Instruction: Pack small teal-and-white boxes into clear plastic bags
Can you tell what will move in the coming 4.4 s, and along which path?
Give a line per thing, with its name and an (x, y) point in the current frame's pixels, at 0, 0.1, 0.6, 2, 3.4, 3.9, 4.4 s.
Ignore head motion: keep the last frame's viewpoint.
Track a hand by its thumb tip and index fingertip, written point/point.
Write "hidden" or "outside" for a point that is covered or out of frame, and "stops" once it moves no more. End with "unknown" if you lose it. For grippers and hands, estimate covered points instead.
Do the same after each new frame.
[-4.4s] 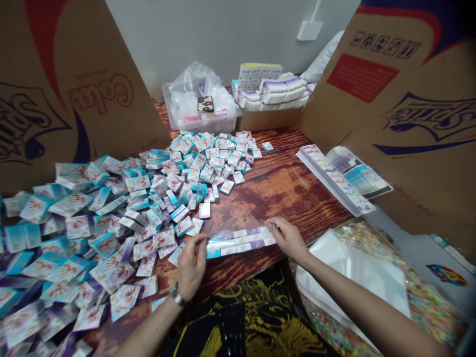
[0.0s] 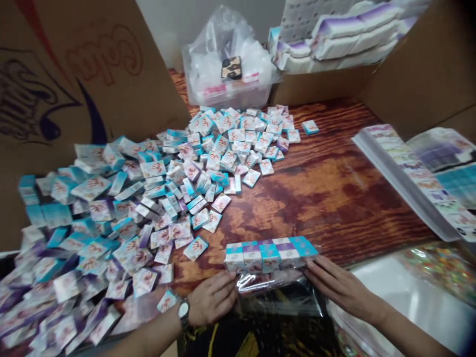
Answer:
clear plastic bag filled with small boxes: (271, 258) (270, 257) (268, 245) (263, 247) (256, 256) stops
left hand: (231, 299)/(238, 291) (231, 300)/(239, 292) (227, 289)/(237, 285) (227, 258)/(219, 258) (218, 257)/(220, 263) (219, 260)/(221, 265) (216, 256)/(218, 264)
right hand: (324, 286)/(305, 280) (324, 287)/(305, 280) (317, 266)/(303, 250) (317, 254)/(308, 246) (230, 268)/(226, 247) (223, 252)/(224, 253) (220, 255)/(223, 249)

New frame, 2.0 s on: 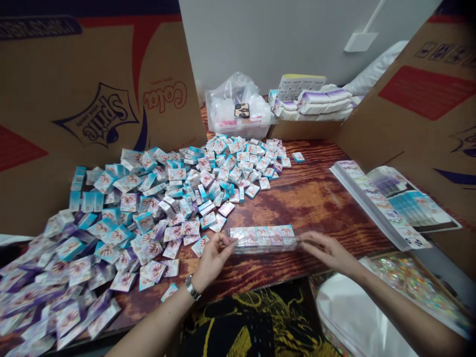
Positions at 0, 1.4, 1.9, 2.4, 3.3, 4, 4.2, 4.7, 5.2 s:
left hand: (235, 244)/(228, 246) (228, 242)/(228, 251) (229, 245)/(229, 252) (227, 242)/(226, 252) (227, 245)/(230, 251) (226, 246)/(230, 246) (224, 249)/(228, 249) (226, 257)/(229, 252) (223, 257)/(227, 248)
right hand: (304, 245)/(297, 242) (239, 248)/(235, 235) (231, 241)/(231, 244) (230, 241)/(231, 238) (232, 242)/(235, 244) (233, 245)/(233, 247) (232, 258)/(231, 259) (226, 258)/(227, 254) (228, 258)/(229, 257)

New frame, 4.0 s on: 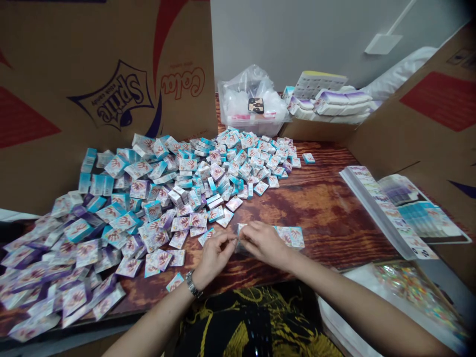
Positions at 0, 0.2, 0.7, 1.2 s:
left hand: (236, 241)/(239, 241) (235, 243)/(238, 243) (237, 252)/(239, 247) (234, 252)/(237, 243)
right hand: (243, 240)/(243, 243) (242, 253)/(241, 254) (236, 253)/(236, 249) (237, 253)/(237, 252)

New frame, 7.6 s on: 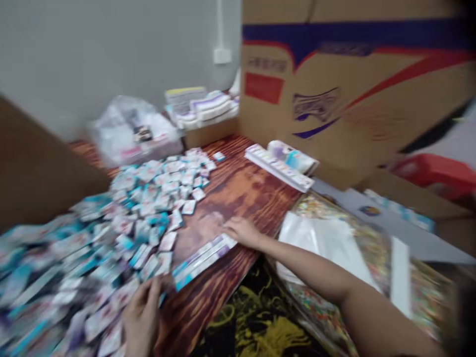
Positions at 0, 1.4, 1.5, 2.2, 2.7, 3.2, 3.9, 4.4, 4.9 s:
left hand: (161, 282)/(165, 283) (168, 267)/(173, 274) (166, 261)/(172, 268) (170, 270)/(175, 278) (172, 282)/(177, 280) (175, 288)/(180, 292) (172, 276)/(172, 281) (171, 274)/(175, 278) (181, 293)/(182, 294)
right hand: (221, 232)/(224, 233) (218, 224)/(220, 230) (217, 221)/(218, 225) (224, 226)/(224, 231) (226, 233)/(222, 235) (228, 233)/(227, 236) (228, 229)/(230, 232) (227, 225)/(229, 231) (235, 231)/(238, 238)

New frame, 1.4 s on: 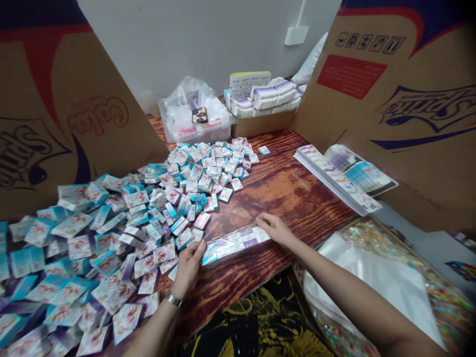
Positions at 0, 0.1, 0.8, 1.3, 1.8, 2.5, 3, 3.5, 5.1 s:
clear plastic bag filled with small boxes: (236, 242) (235, 239) (236, 240) (235, 246) (237, 250) (237, 250) (239, 251) (239, 249) (243, 241)
left hand: (205, 243)/(207, 250) (205, 237)/(207, 244) (207, 247)/(208, 254) (206, 257)/(211, 258) (208, 264)/(211, 268) (207, 252)/(205, 255) (206, 250)/(208, 254) (213, 270)/(212, 271) unknown
right hand: (256, 220)/(256, 225) (257, 216)/(255, 220) (263, 224)/(260, 228) (264, 231)/(258, 232) (265, 232)/(263, 235) (265, 228)/(266, 232) (265, 224)/(265, 230) (273, 232)/(274, 241) (246, 251)/(237, 233)

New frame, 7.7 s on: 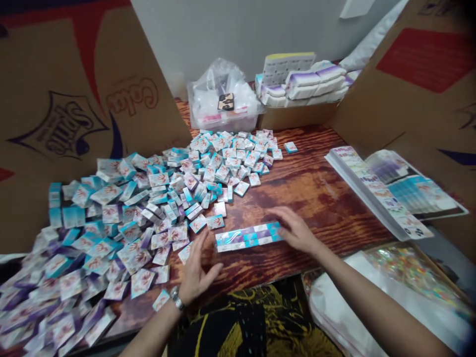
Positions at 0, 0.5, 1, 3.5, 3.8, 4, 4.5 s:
clear plastic bag filled with small boxes: (248, 237) (245, 234) (244, 250) (87, 278) (95, 275) (105, 268) (125, 267)
left hand: (219, 257)/(208, 230) (231, 246)/(221, 225) (217, 246)/(217, 241) (75, 286)/(90, 269) (80, 281)/(93, 264) (96, 271)/(106, 256) (121, 265)/(138, 248)
right hand: (276, 230)/(267, 212) (254, 242)/(250, 221) (256, 226)/(251, 231) unknown

